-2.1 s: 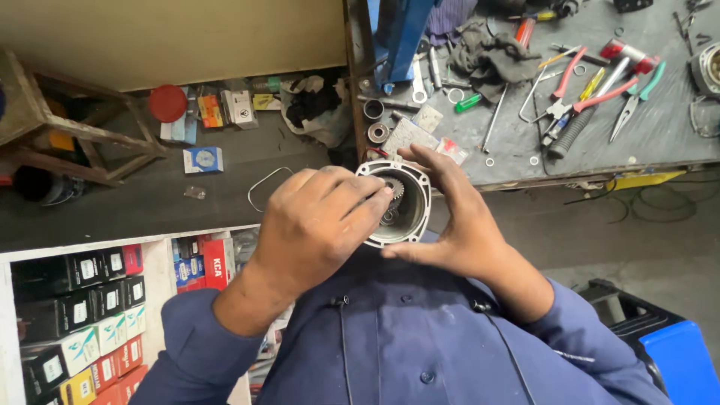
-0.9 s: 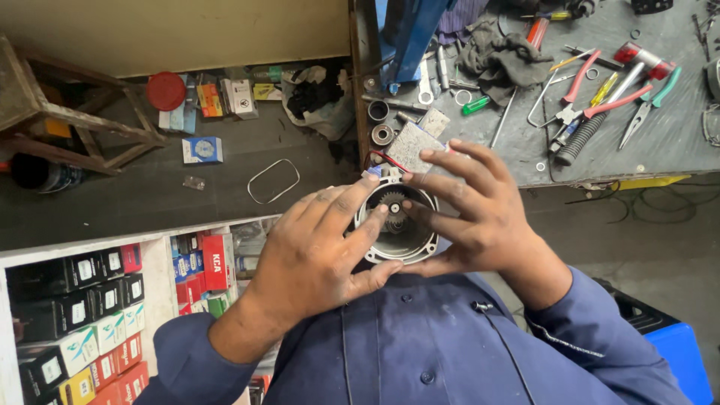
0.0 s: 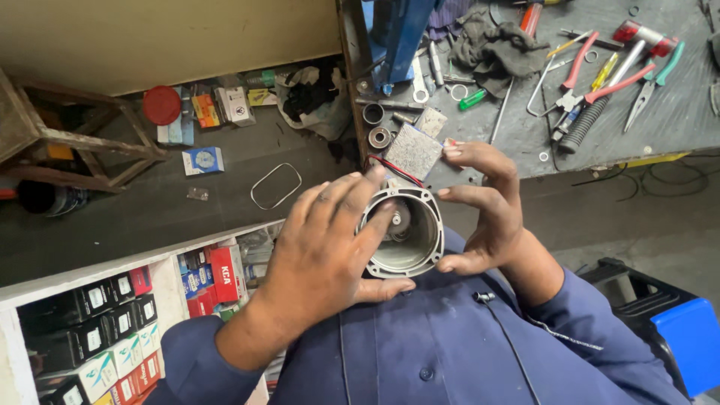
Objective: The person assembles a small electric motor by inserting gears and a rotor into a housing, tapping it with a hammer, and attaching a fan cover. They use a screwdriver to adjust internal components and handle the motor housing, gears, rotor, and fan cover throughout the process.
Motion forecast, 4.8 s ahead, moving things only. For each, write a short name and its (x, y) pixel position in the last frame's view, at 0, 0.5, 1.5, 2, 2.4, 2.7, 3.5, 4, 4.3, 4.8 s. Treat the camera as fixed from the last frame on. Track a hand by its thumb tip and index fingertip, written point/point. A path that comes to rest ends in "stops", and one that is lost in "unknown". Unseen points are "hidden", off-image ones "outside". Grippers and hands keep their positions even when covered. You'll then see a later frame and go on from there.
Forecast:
silver metal gear housing: (402, 232) (395, 215) stops
left hand: (407, 296)/(378, 230) (339, 294)/(324, 257) (372, 382)/(356, 350) (678, 303)/outside (703, 290)/outside (718, 248)/outside outside outside outside outside
right hand: (436, 267)/(447, 191) (410, 283)/(423, 220) (435, 290)/(451, 270) outside/(665, 267) outside outside outside outside outside outside

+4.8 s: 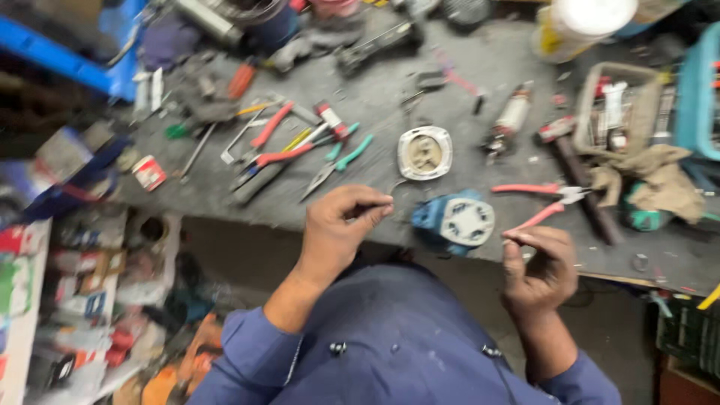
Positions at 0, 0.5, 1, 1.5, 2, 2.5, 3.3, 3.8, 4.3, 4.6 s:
tiny metal retaining clip: (393, 202) (101, 363) outside outside outside outside outside outside outside outside
left hand: (384, 210)/(382, 200) (103, 364)/(67, 375) outside outside outside outside outside outside outside outside
right hand: (510, 237)/(524, 231) (123, 365)/(103, 358) outside outside outside outside outside outside outside outside

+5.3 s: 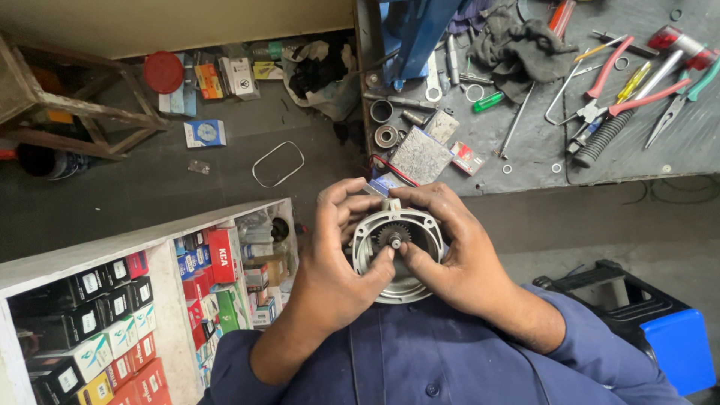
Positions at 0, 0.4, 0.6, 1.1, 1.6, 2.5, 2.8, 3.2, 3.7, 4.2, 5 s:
silver metal gear housing: (397, 255) (397, 256) (397, 255) (397, 255) (399, 255) (397, 251) (398, 250) (401, 253) (423, 245) (425, 244) (403, 229)
yellow-handled screwdriver: (632, 83) (632, 83) (632, 83) (632, 83) (632, 83) (632, 83) (632, 83) (632, 83) (638, 74) (644, 64) (448, 276)
left hand: (387, 252)/(356, 181) (388, 253)/(356, 184) (388, 254)/(357, 185) (389, 252)/(356, 184) (390, 251)/(360, 189) (387, 252)/(366, 188) (379, 255)/(373, 200) (351, 236)/(352, 232) (387, 251)/(362, 191) (397, 285)/(358, 228) (413, 277)/(417, 217)
right hand: (405, 250)/(396, 194) (404, 249)/(395, 196) (407, 241)/(398, 196) (407, 240)/(397, 196) (409, 240)/(397, 189) (406, 236)/(395, 188) (411, 242)/(400, 191) (562, 119)/(580, 99) (618, 65)/(679, 46) (633, 49)/(654, 44) (424, 264)/(432, 214)

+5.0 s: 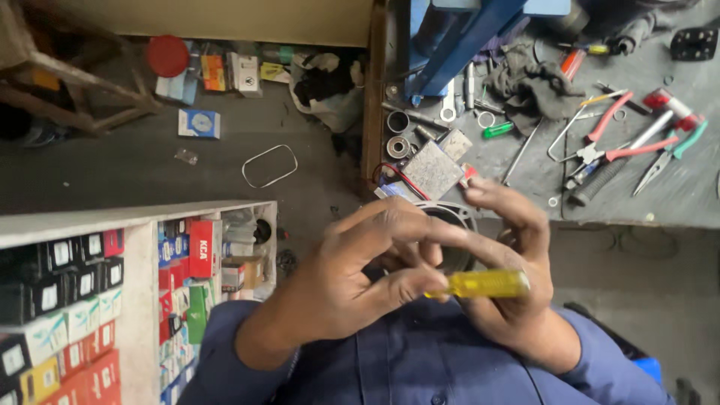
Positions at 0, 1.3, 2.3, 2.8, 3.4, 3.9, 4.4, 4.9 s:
silver metal gear housing: (433, 231) (422, 257) (420, 256) (419, 257) (419, 254) stops
yellow-handled screwdriver: (472, 285) (398, 199) (409, 177) (392, 188) hidden hidden hidden hidden
left hand: (437, 282)/(449, 220) (390, 207)/(418, 193) (420, 188)/(448, 171) (392, 188)/(416, 200) (391, 190)/(401, 211) (402, 182)/(399, 215) (367, 181)/(379, 207) (369, 188)/(378, 213)
right hand: (445, 271)/(456, 222) (383, 294)/(417, 255) (382, 298)/(418, 250) (384, 295)/(420, 247) (393, 280)/(417, 239) (390, 283)/(420, 243) stops

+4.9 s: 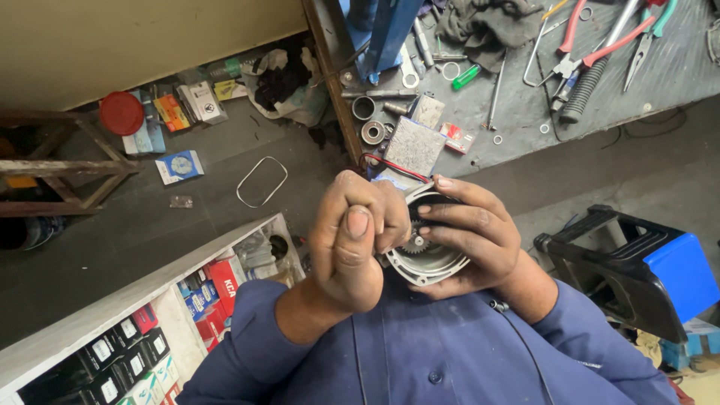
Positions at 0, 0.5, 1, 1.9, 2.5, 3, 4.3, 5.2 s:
silver metal gear housing: (429, 236) (431, 238) (435, 231) (449, 222) (443, 215) stops
yellow-handled screwdriver: hidden hidden (335, 275) (450, 318) (479, 296) hidden hidden hidden
left hand: (358, 211)/(377, 225) (406, 204)/(414, 227) (356, 294)/(362, 266) (468, 337)/(446, 289) (486, 316)/(478, 278) (508, 317)/(491, 295) (520, 302)/(485, 300) (506, 310)/(485, 304)
right hand: (410, 275)/(427, 227) (409, 276)/(430, 232) (450, 284)/(434, 217) (496, 254)/(429, 214) (489, 242)/(435, 202) stops

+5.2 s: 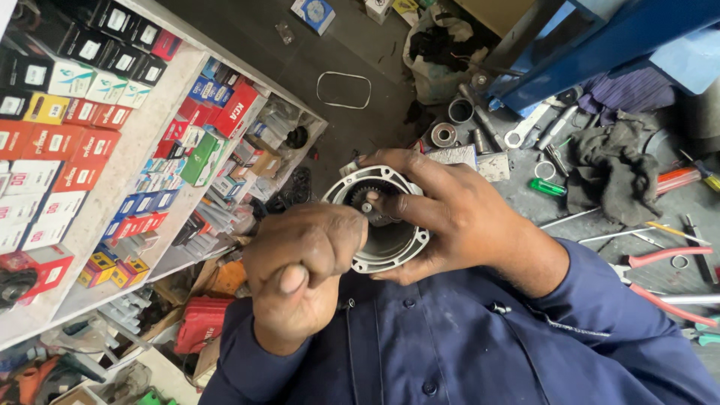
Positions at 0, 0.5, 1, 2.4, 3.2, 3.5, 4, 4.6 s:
silver metal gear housing: (377, 219) (374, 218) (375, 215) (366, 220) (348, 218) stops
yellow-handled screwdriver: hidden hidden (370, 226) (261, 183) (289, 209) (297, 180) (298, 183) (298, 186)
left hand: (293, 278)/(309, 283) (366, 337)/(358, 311) (373, 350)/(381, 324) (280, 186)/(302, 173) (328, 170)/(307, 198) (320, 191)/(319, 192) (302, 193)/(298, 174) (308, 192)/(305, 174)
right hand: (379, 270)/(387, 203) (390, 279)/(388, 202) (389, 279)/(388, 199) (365, 288)/(396, 166) (301, 240)/(412, 215) stops

